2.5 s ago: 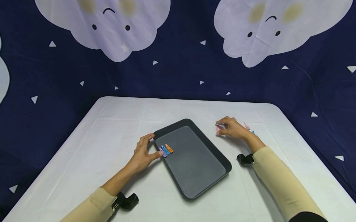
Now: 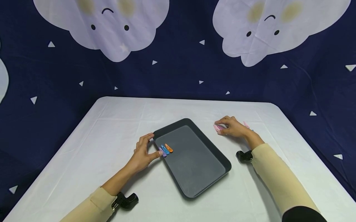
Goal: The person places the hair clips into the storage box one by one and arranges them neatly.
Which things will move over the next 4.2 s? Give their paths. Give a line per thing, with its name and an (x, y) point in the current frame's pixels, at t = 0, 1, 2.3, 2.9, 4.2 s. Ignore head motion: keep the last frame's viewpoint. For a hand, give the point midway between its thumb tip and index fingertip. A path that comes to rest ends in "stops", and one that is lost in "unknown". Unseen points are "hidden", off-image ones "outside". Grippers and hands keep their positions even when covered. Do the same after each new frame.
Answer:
light pink hair clip: (216, 128) (216, 128) (198, 121) (183, 128) (171, 144)
right hand: (217, 128) (216, 128) (198, 122) (182, 129) (171, 146)

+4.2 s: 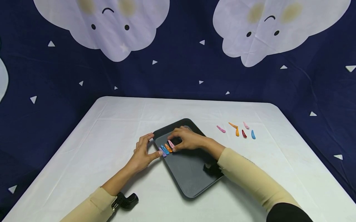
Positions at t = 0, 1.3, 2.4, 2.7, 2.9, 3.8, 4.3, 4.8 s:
right hand: (171, 145) (171, 148) (172, 142) (177, 135) (181, 131) (220, 119) (236, 124) (239, 131)

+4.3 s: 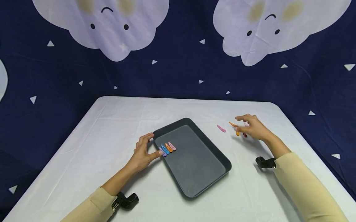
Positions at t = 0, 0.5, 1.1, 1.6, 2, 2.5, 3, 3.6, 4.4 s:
orange hair clip: (238, 133) (238, 133) (238, 131) (237, 131) (238, 131) (229, 125) (212, 122) (193, 126) (179, 136)
right hand: (236, 124) (239, 130) (238, 131) (238, 131) (238, 131) (229, 126) (212, 123) (193, 127) (178, 136)

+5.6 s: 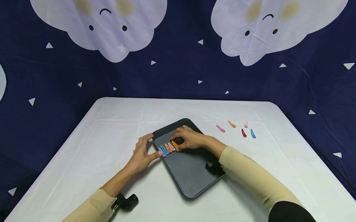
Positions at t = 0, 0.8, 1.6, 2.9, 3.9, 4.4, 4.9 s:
right hand: (174, 146) (173, 146) (175, 142) (213, 119) (226, 124) (226, 125) (223, 127)

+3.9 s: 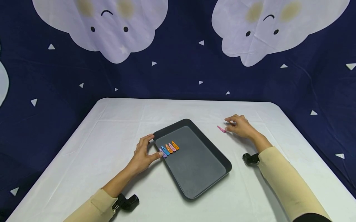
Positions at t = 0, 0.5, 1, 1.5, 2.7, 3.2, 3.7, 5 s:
bright pink hair clip: (221, 129) (221, 129) (223, 129) (223, 129) (212, 120) (199, 120) (188, 126) (178, 141)
right hand: (227, 124) (227, 126) (224, 127) (223, 128) (212, 120) (200, 121) (187, 126) (177, 141)

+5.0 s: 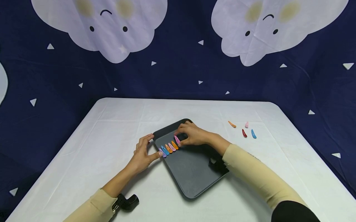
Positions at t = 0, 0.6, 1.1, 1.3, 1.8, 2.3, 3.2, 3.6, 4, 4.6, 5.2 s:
right hand: (177, 141) (177, 143) (177, 144) (177, 144) (177, 144) (177, 142) (198, 118) (214, 114) (226, 114) (236, 118) (239, 121)

